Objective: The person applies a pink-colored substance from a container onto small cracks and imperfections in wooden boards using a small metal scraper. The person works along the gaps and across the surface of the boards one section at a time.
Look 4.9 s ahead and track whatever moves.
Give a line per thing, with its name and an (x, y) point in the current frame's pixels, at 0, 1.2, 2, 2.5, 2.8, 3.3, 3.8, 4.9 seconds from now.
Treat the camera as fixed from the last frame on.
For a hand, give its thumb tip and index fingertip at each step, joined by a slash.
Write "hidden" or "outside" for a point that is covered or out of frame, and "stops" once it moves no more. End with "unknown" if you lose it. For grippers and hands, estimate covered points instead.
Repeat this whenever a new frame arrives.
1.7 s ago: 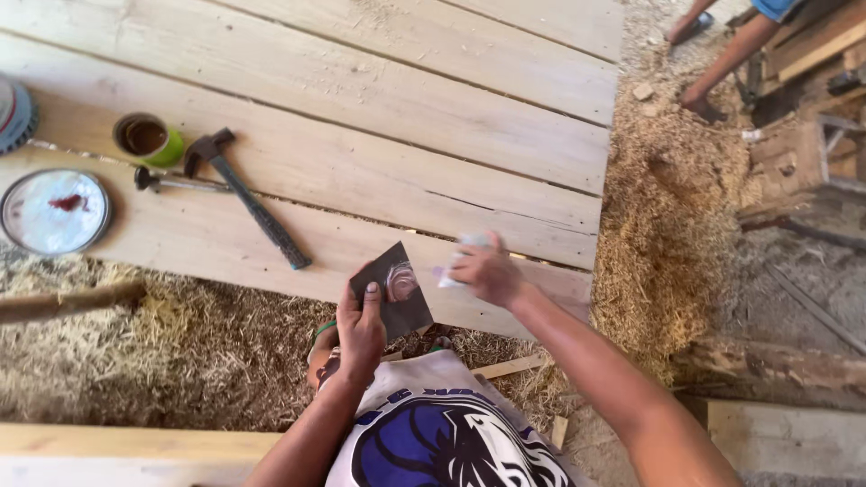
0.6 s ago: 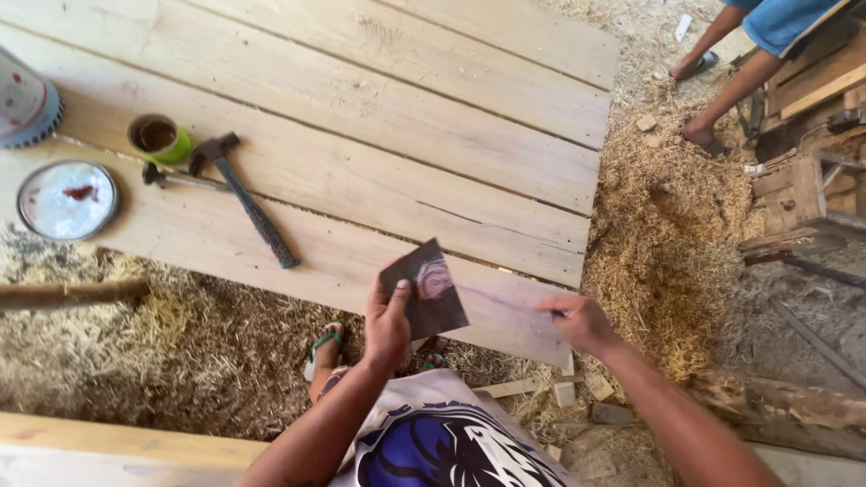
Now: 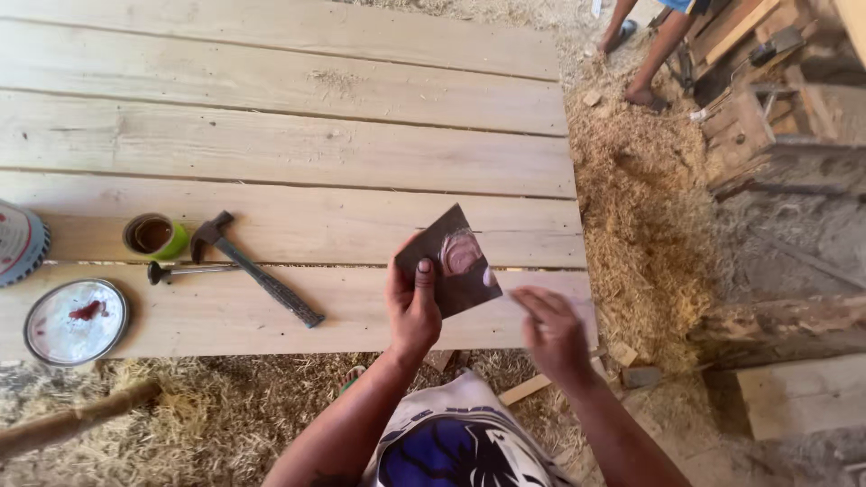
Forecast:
metal plate with pink putty: (451, 262) (378, 322) (269, 356) (245, 359) (242, 366) (247, 374) (303, 341) (252, 252)
small metal scraper: (517, 300) (475, 327) (402, 329) (394, 345) (358, 329) (355, 305) (439, 327) (399, 253)
left hand: (426, 267)/(422, 242) (366, 311)/(386, 308) (251, 354)/(281, 338) (223, 360)/(248, 341) (216, 370)/(237, 349) (219, 387)/(235, 362) (273, 351)/(283, 336) (226, 261)/(237, 252)
right hand: (525, 312)/(511, 295) (489, 328)/(478, 323) (410, 338)/(400, 329) (403, 351)/(393, 338) (367, 340)/(359, 327) (371, 319)/(359, 329) (448, 332)/(433, 331) (404, 253)/(385, 255)

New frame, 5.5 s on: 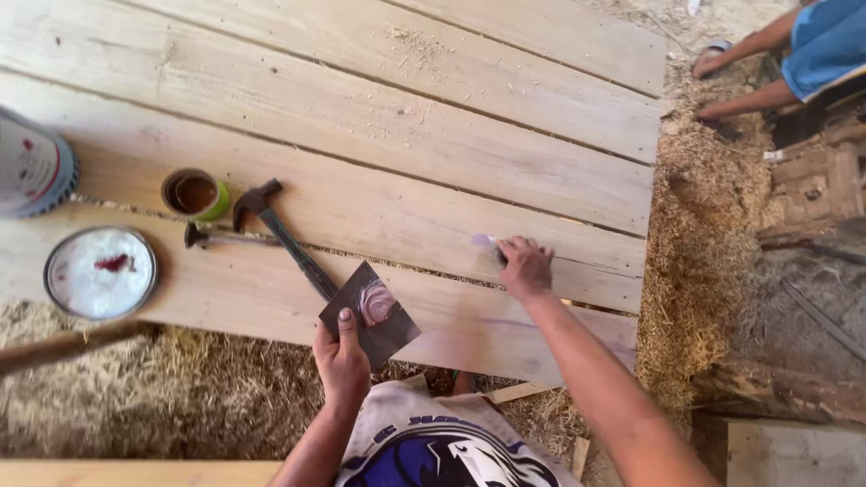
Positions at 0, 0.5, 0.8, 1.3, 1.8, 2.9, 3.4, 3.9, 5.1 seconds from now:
metal plate with pink putty: (369, 317) (455, 328) (477, 336) (512, 267) (532, 259) (597, 275) (494, 249) (481, 281) (468, 245)
small metal scraper: (495, 249) (523, 262) (488, 211) (587, 236) (594, 279) (617, 299) (568, 261) (538, 267) (538, 231)
left hand: (344, 310)/(350, 298) (430, 332)/(428, 317) (448, 338)/(443, 322) (489, 263)/(482, 246) (512, 256)/(506, 233) (585, 264)/(588, 266) (464, 238)/(475, 234) (454, 271)/(465, 266) (442, 246)/(441, 235)
right hand: (505, 263)/(496, 248) (530, 259)/(513, 258) (499, 224)/(488, 230) (586, 248)/(573, 237) (607, 272)/(585, 250) (622, 308)/(618, 298) (573, 267)/(566, 260) (535, 283)/(527, 264) (541, 235)/(536, 221)

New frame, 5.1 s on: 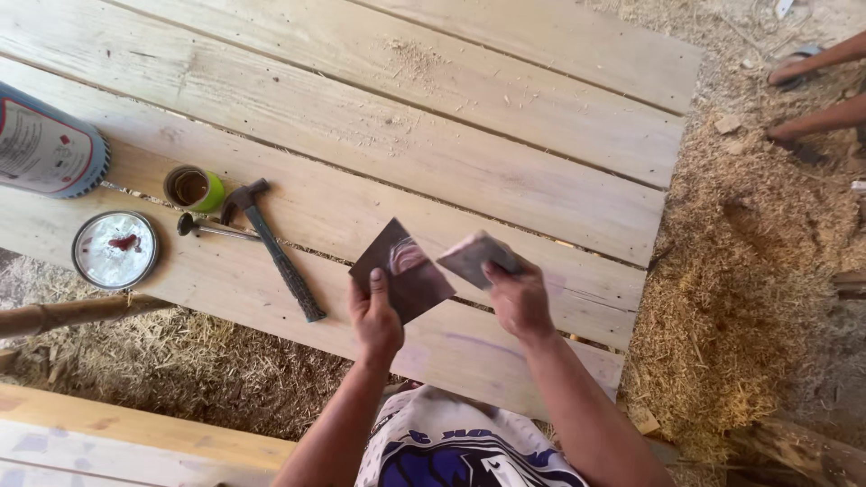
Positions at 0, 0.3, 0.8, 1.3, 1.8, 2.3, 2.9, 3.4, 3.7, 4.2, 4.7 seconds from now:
metal plate with pink putty: (402, 272) (451, 266) (514, 278) (464, 300) (448, 320) (442, 321) (445, 316) (452, 318) (452, 316) (420, 305) (420, 304)
small metal scraper: (478, 260) (511, 288) (546, 312) (616, 296) (620, 313) (618, 284) (656, 315) (642, 341) (631, 307) (561, 282) (545, 263)
left hand: (372, 273)/(374, 261) (421, 272)/(421, 260) (499, 277)/(504, 261) (448, 299)/(451, 290) (432, 316)/(437, 308) (424, 317)/(429, 308) (424, 309)/(426, 295) (432, 309)/(435, 297) (432, 304)/(434, 291) (400, 293)/(404, 280) (398, 293)/(401, 279)
right hand: (481, 265)/(477, 249) (506, 304)/(497, 281) (572, 320)/(550, 308) (626, 307)/(618, 293) (614, 331)/(610, 310) (607, 298)/(616, 297) (655, 315)/(657, 301) (647, 341)/(643, 326) (633, 316)/(633, 310) (559, 298)/(569, 298) (541, 274)/(556, 270)

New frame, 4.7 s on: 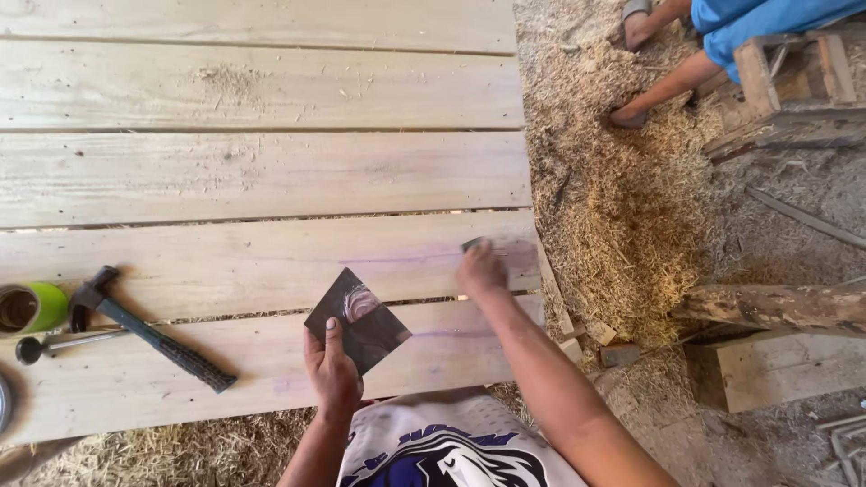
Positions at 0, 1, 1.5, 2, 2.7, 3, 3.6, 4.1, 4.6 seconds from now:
metal plate with pink putty: (357, 322) (482, 271) (393, 249) (369, 307) (375, 301) (374, 302) (357, 306) (364, 304) (401, 243)
small metal scraper: (472, 245) (524, 260) (527, 239) (522, 239) (523, 238) (509, 271) (510, 236) (445, 231) (465, 249)
left hand: (330, 319)/(330, 303) (465, 256)/(469, 233) (372, 248)/(377, 234) (349, 300)/(355, 290) (355, 296)/(364, 288) (353, 297)/(361, 288) (337, 299)/(346, 291) (340, 298)/(346, 288) (376, 248)/(371, 228)
right hand: (471, 256)/(484, 247) (532, 267)/(522, 270) (533, 242)/(518, 235) (527, 249)/(516, 248) (532, 250)/(524, 235) (520, 272)/(509, 262) (517, 251)/(508, 238) (440, 243)/(450, 234) (468, 261)/(456, 234)

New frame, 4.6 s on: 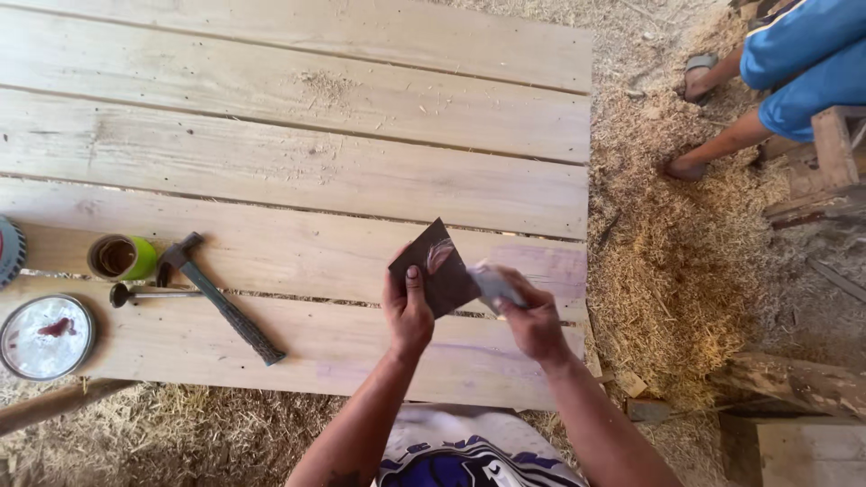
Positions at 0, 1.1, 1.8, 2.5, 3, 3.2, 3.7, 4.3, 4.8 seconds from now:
metal plate with pink putty: (434, 269) (529, 337) (418, 278) (385, 304) (395, 306) (389, 312) (397, 317) (391, 317) (394, 323)
small metal scraper: (495, 287) (602, 352) (550, 292) (561, 282) (461, 289) (549, 315) (570, 319) (579, 321) (519, 304)
left hand: (411, 271)/(410, 250) (514, 319)/(524, 295) (396, 270)/(403, 255) (365, 297)/(372, 286) (373, 298)/(382, 288) (369, 302)/(376, 292) (378, 306)/(386, 295) stops
right hand: (496, 299)/(489, 271) (605, 358)/(599, 350) (546, 290)/(553, 287) (559, 284)/(558, 283) (471, 291)/(476, 289) (551, 303)/(549, 301) (571, 317)/(576, 325) (583, 311)/(586, 322) (510, 311)/(523, 308)

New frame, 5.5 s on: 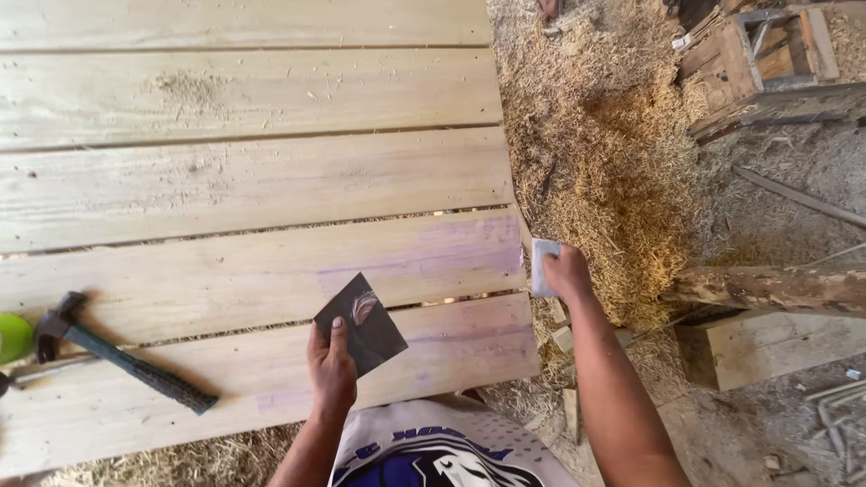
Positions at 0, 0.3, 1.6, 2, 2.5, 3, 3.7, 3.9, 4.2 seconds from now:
metal plate with pink putty: (360, 326) (360, 323) (351, 337) (360, 349) (359, 365) (432, 311) (470, 294) (434, 285) (396, 323)
small metal scraper: (543, 266) (528, 274) (519, 273) (506, 247) (522, 267) (523, 286) (519, 319) (546, 275) (528, 259)
left hand: (336, 321)/(341, 308) (336, 321)/(342, 309) (328, 339)/(333, 325) (335, 347)/(340, 332) (333, 365)/(337, 348) (402, 316)/(393, 286) (450, 298)/(445, 267) (413, 298)/(405, 268) (378, 325)/(373, 298)
right hand: (551, 258)/(548, 261) (536, 265)/(532, 269) (521, 284)/(514, 270) (503, 262)/(493, 256) (529, 281)/(510, 284) (531, 300)/(526, 288) (529, 311)/(514, 313) (555, 286)/(537, 283) (544, 265)/(530, 256)

